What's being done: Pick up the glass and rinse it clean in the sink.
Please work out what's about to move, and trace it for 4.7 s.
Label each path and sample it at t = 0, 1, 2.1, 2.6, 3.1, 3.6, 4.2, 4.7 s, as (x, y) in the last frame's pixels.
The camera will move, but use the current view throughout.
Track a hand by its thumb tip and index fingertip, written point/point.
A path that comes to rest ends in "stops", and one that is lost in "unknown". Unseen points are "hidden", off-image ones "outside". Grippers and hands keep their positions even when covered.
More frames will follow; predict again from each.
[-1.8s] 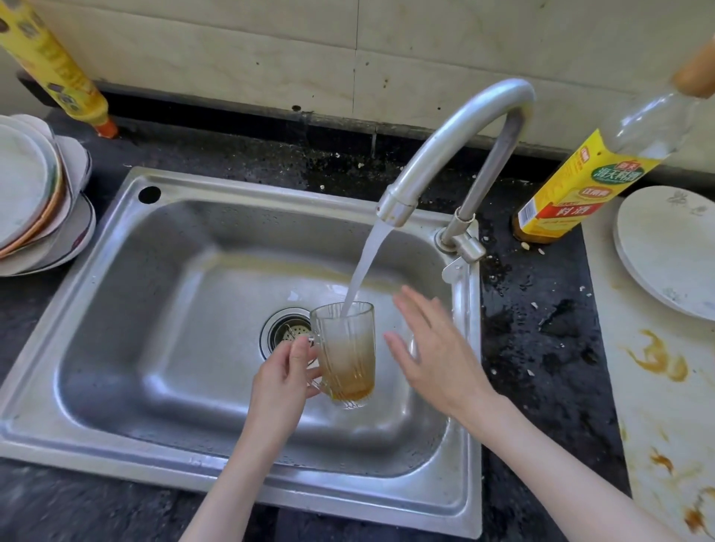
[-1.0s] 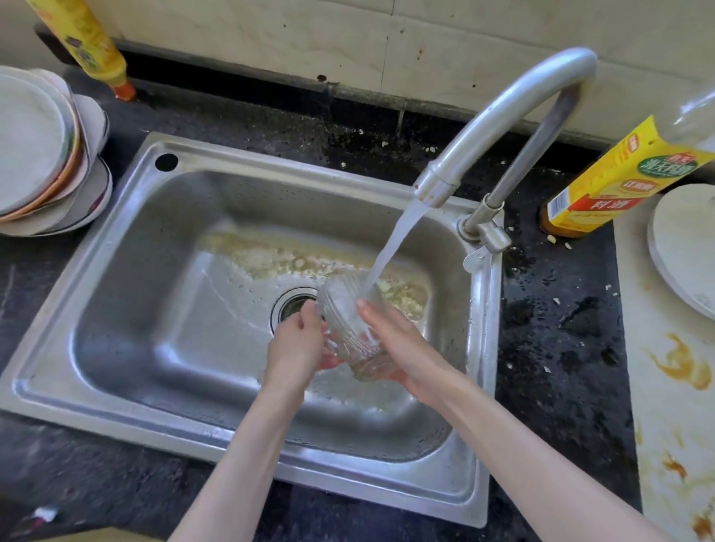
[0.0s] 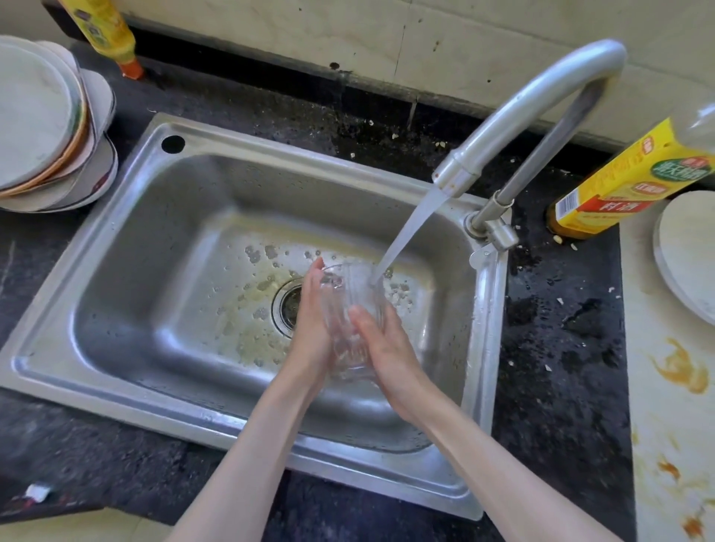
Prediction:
ribbed clear glass mug: (352, 320) (377, 309) (372, 305) (374, 300) (383, 310) (373, 333) (372, 294) (383, 292)
left hand: (335, 261)/(331, 241) (400, 309)/(337, 249) (356, 282)/(332, 249) (357, 260)/(340, 236) (379, 283)/(359, 240) (342, 279)/(351, 289) (364, 285)/(351, 297) (355, 316)/(358, 310)
right hand: (343, 304)/(358, 282) (424, 277)/(375, 281) (405, 283)/(381, 265) (407, 267)/(364, 270) (420, 273)/(356, 281) (404, 295)/(357, 290) (396, 292)/(366, 288) (421, 274)/(381, 277)

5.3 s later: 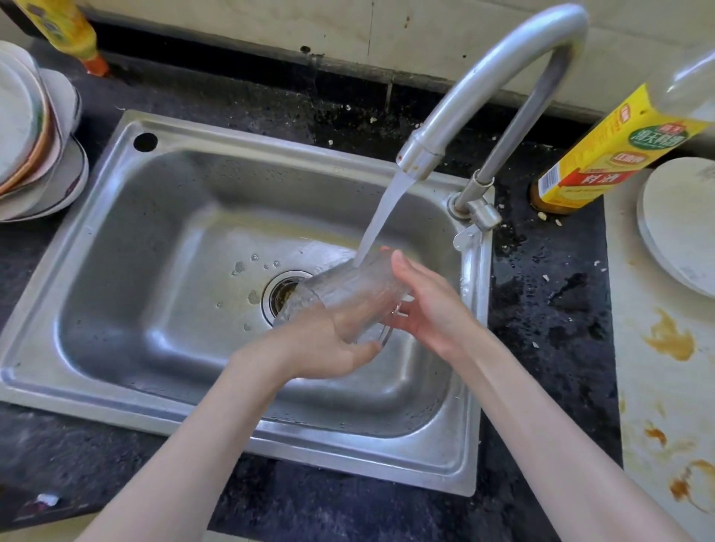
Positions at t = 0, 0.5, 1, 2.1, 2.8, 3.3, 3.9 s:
ribbed clear glass mug: (352, 295) (359, 279) (362, 288) (386, 273) (384, 269) (394, 280) (379, 265)
left hand: (384, 345)/(394, 291) (376, 307)/(380, 291) (348, 253)/(370, 268) (365, 234)/(397, 249) (411, 280)/(424, 281) (394, 318)/(402, 303) (386, 301)/(384, 294)
right hand: (387, 252)/(370, 255) (390, 238)/(379, 246) (377, 266)/(381, 249) (418, 264)/(397, 268) (421, 258)/(387, 266) (417, 245)/(394, 261) (414, 247)/(386, 263)

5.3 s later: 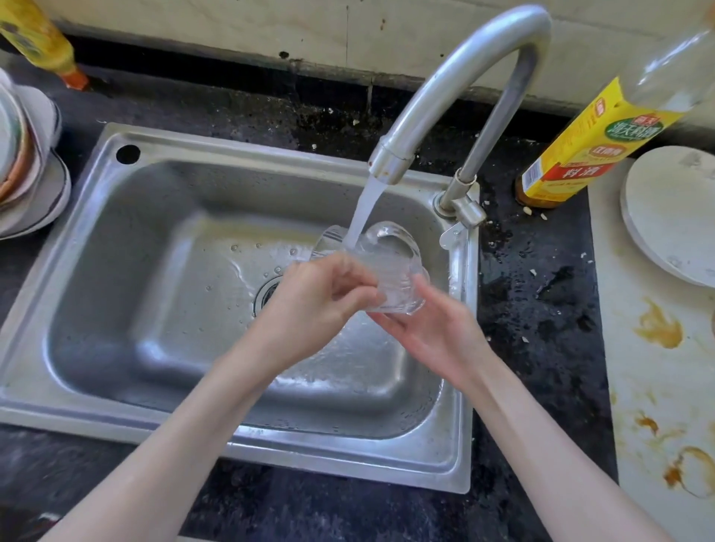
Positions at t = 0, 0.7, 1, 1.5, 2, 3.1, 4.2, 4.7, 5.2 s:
ribbed clear glass mug: (373, 272) (367, 285) (367, 290) (364, 272) (352, 286) (378, 256) (329, 262) (366, 274) (411, 281)
metal faucet handle: (461, 225) (461, 225) (461, 225) (461, 225) (461, 225) (461, 225) (477, 200) (473, 207) (473, 207)
left hand: (384, 293)/(381, 284) (383, 313)/(388, 305) (368, 320)/(377, 317) (371, 301)/(366, 298) (386, 327)/(343, 237) (407, 303)/(385, 223) (366, 310)/(315, 216) (409, 311)/(344, 224) (428, 344)/(358, 247)
right hand: (407, 267)/(373, 261) (398, 276)/(372, 278) (391, 271)/(358, 294) (396, 264)/(361, 272) (386, 274)/(348, 282) (449, 243)/(441, 233) (515, 190)/(473, 199) (401, 262)/(339, 312) (451, 243)/(428, 251)

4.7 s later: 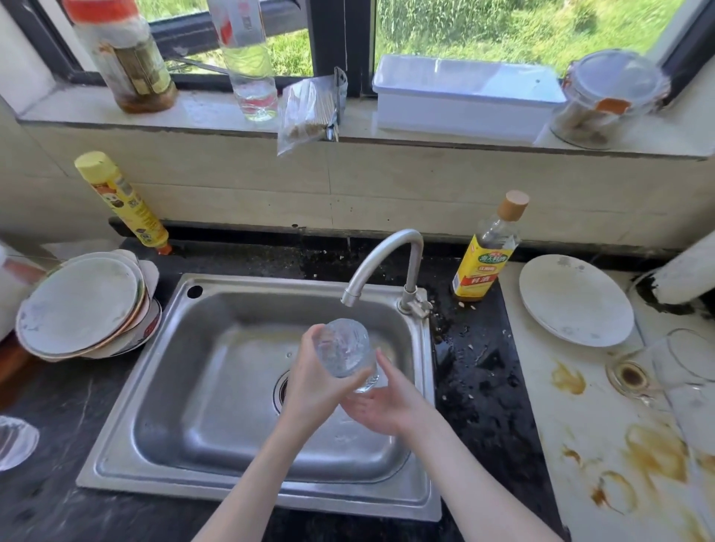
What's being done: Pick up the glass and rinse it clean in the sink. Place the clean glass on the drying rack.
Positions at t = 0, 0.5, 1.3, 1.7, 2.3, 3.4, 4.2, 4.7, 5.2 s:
ribbed clear glass mug: (347, 353) (372, 357) (306, 382) (260, 412) outside hidden hidden hidden hidden
left hand: (371, 371)/(332, 326) (379, 386)/(342, 338) (329, 427)/(328, 360) (314, 437)/(327, 372) outside unknown
right hand: (368, 345)/(334, 381) (390, 331)/(385, 337) (370, 348)/(376, 336) (339, 374)/(354, 411) outside unknown

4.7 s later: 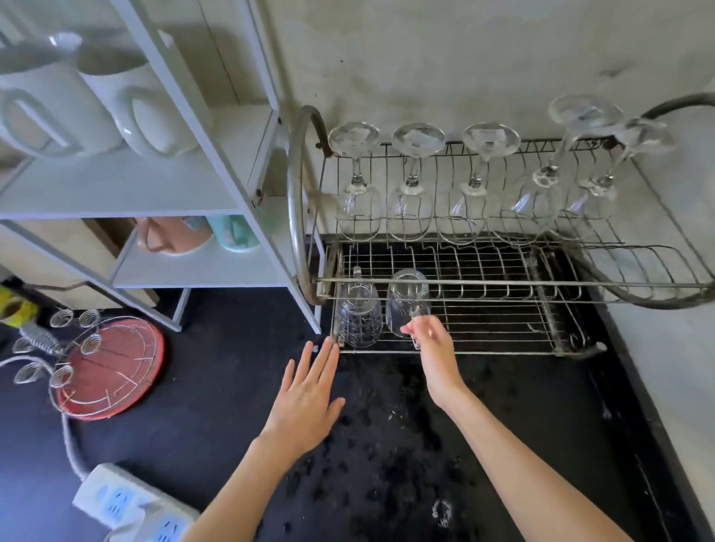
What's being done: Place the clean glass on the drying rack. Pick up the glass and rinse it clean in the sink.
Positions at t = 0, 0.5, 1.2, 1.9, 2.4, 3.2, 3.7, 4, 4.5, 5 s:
ribbed clear glass mug: (408, 303) (404, 312) outside hidden hidden hidden hidden hidden hidden hidden
left hand: (343, 389)/(329, 337) (350, 397)/(345, 345) outside outside outside outside outside outside outside outside
right hand: (413, 320)/(406, 330) (404, 336)/(406, 327) outside outside outside outside outside outside outside outside

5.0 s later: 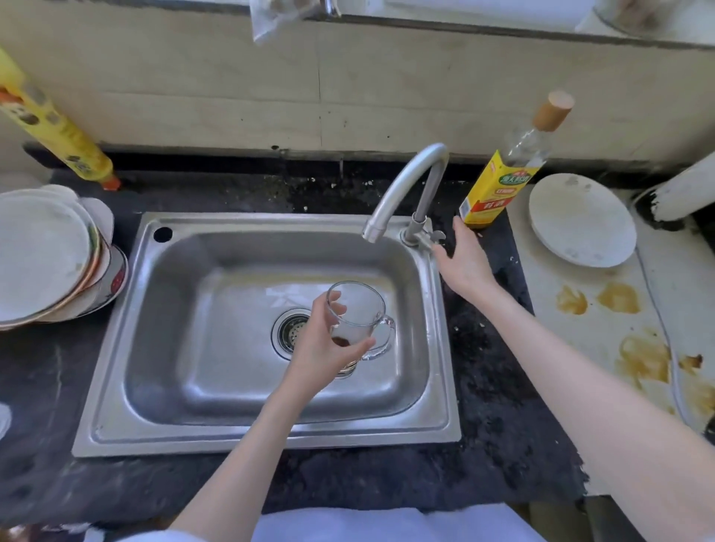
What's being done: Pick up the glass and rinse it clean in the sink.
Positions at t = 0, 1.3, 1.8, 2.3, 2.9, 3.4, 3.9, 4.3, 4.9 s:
smooth clear glass mug: (353, 324) (356, 305) (357, 322) (360, 303) (346, 316) (354, 315) (353, 319) (346, 310) (348, 310)
left hand: (375, 342)/(344, 294) (375, 327)/(350, 279) (379, 297)/(362, 299) (346, 306)/(348, 307) (342, 274)/(338, 287) (354, 293)/(348, 282) (346, 291)/(348, 282) (335, 282)/(325, 272) (339, 287)/(327, 273)
right hand: (435, 243)/(457, 214) (403, 288)/(408, 260) (381, 286)/(371, 292) (382, 274)/(374, 287) (367, 283)/(359, 311) (378, 287)/(368, 308) (383, 293)/(372, 296) (351, 296)/(368, 271) (350, 293)/(371, 272)

